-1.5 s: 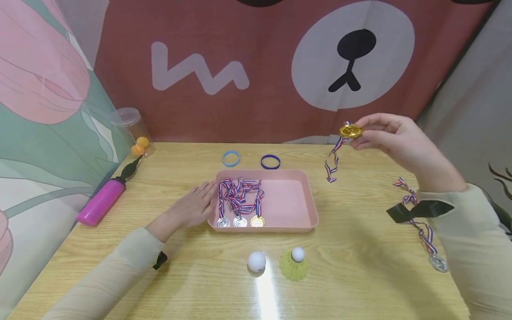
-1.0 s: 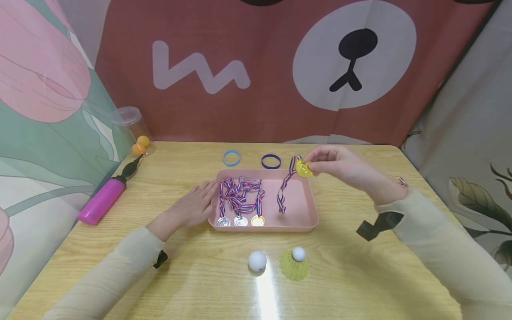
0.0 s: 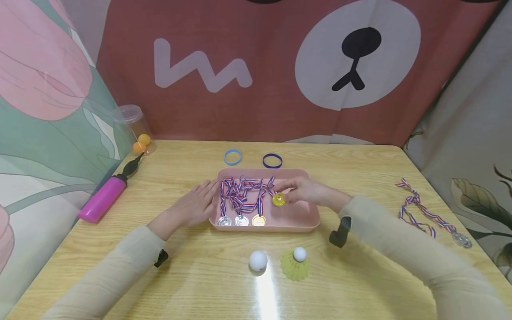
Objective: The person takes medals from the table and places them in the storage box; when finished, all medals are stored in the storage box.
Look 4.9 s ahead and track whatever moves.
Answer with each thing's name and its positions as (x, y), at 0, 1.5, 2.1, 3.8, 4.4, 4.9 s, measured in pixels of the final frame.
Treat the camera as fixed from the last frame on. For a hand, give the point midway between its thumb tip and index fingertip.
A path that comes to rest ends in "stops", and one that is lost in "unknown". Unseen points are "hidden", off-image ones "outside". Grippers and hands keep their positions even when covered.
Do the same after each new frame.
gold medal with striped ribbon: (278, 199) (274, 220) stops
silver medal with striped ribbon: (432, 233) (432, 233) (432, 233) (432, 233) (438, 240) (444, 247)
right hand: (281, 195) (280, 220) (296, 199) unknown

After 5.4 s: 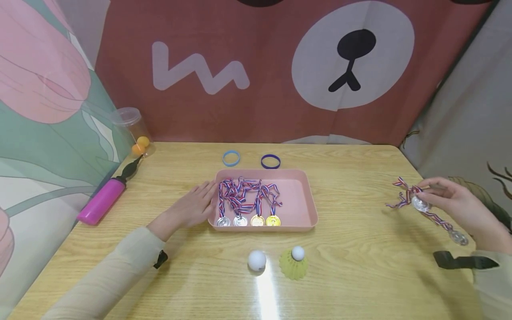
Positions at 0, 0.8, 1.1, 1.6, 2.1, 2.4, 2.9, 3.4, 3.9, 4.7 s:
silver medal with striped ribbon: (420, 203) (390, 165) (360, 166) (318, 174) (292, 187) (290, 196) (290, 215) (291, 221) stops
right hand: (421, 191) (391, 156) (359, 155) (316, 165) (291, 177) (288, 187) (289, 208) (287, 215) (286, 214) (300, 198)

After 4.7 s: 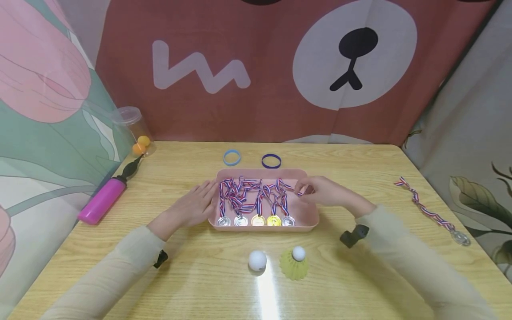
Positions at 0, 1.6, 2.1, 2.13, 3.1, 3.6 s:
silver medal with twisted striped ribbon: (461, 238) (461, 238) (458, 235) (457, 235) (427, 196) (406, 180)

